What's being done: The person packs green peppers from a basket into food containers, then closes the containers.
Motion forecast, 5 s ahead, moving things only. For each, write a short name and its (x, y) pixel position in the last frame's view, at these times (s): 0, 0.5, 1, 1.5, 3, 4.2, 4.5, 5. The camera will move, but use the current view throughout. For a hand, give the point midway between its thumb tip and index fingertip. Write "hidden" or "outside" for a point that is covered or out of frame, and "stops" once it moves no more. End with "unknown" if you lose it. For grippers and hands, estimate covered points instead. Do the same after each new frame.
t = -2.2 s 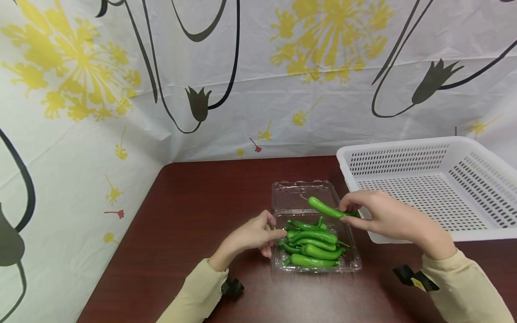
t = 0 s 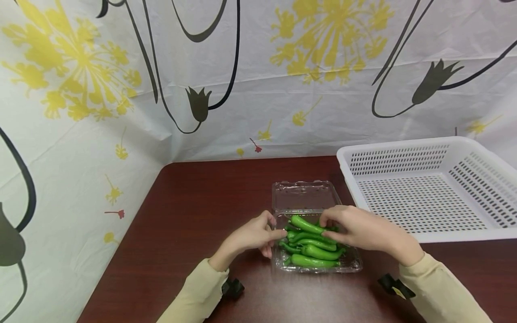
green pepper: (309, 227) (306, 228) (303, 229) (299, 231) (303, 240) (304, 241) stops
right hand: (327, 234) (326, 235) (322, 236) (318, 239) (323, 246) (318, 248) (322, 248) (325, 248)

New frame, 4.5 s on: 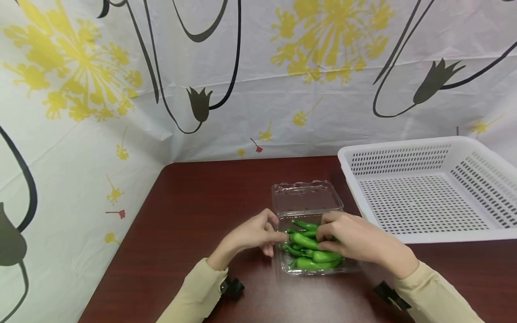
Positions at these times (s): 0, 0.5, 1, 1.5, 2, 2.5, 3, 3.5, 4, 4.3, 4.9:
green pepper: (307, 242) (308, 243) (309, 244) (289, 237) stops
clear plastic clamshell container: (316, 236) (316, 236) (316, 236) (316, 236) (316, 236) (316, 236) (317, 235) (313, 233) (305, 232) (303, 231) (297, 230)
left hand: (288, 232) (287, 230) (286, 228) (286, 224) (286, 222) (286, 222) (287, 219) (283, 216) (275, 215) (273, 215) (269, 212)
right hand: (323, 248) (326, 248) (324, 242) (327, 228) (329, 221) (331, 222) (334, 222) (336, 214) (337, 211) (338, 212) (330, 213)

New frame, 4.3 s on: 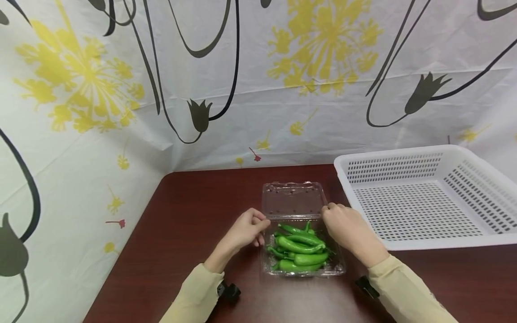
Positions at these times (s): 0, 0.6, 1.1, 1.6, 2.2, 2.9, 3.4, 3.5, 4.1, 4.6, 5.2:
clear plastic clamshell container: (301, 238) (296, 237) (296, 233) (295, 230) (294, 229) (293, 229) (292, 229) (293, 229) (287, 231) (288, 233) (288, 236)
left hand: (272, 222) (268, 219) (266, 219) (264, 213) (262, 210) (261, 211) (260, 212) (260, 212) (257, 208) (257, 209) (253, 215)
right hand: (335, 218) (328, 219) (325, 216) (325, 211) (325, 207) (324, 198) (327, 193) (327, 192) (329, 191) (330, 202) (327, 212)

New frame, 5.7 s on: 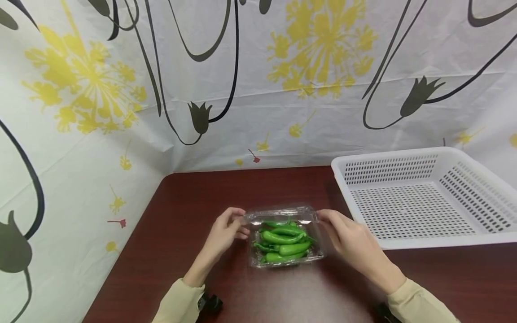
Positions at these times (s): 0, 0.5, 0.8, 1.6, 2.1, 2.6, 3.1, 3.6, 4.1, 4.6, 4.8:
left hand: (250, 217) (248, 217) (249, 218) (251, 223) (252, 224) (252, 226) (253, 228) (252, 233) (253, 240) (255, 247) (256, 249)
right hand: (325, 219) (326, 226) (329, 231) (330, 243) stops

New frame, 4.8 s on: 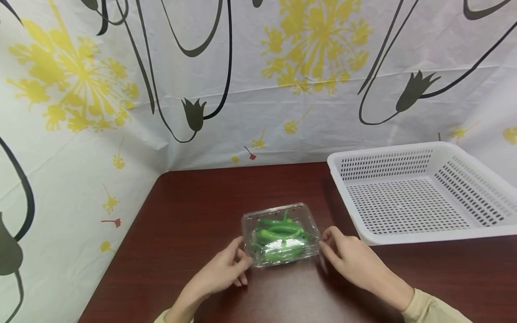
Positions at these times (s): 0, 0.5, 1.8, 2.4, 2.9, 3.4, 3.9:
left hand: (252, 247) (256, 251) (259, 260) stops
right hand: (326, 242) (326, 244) (321, 253) stops

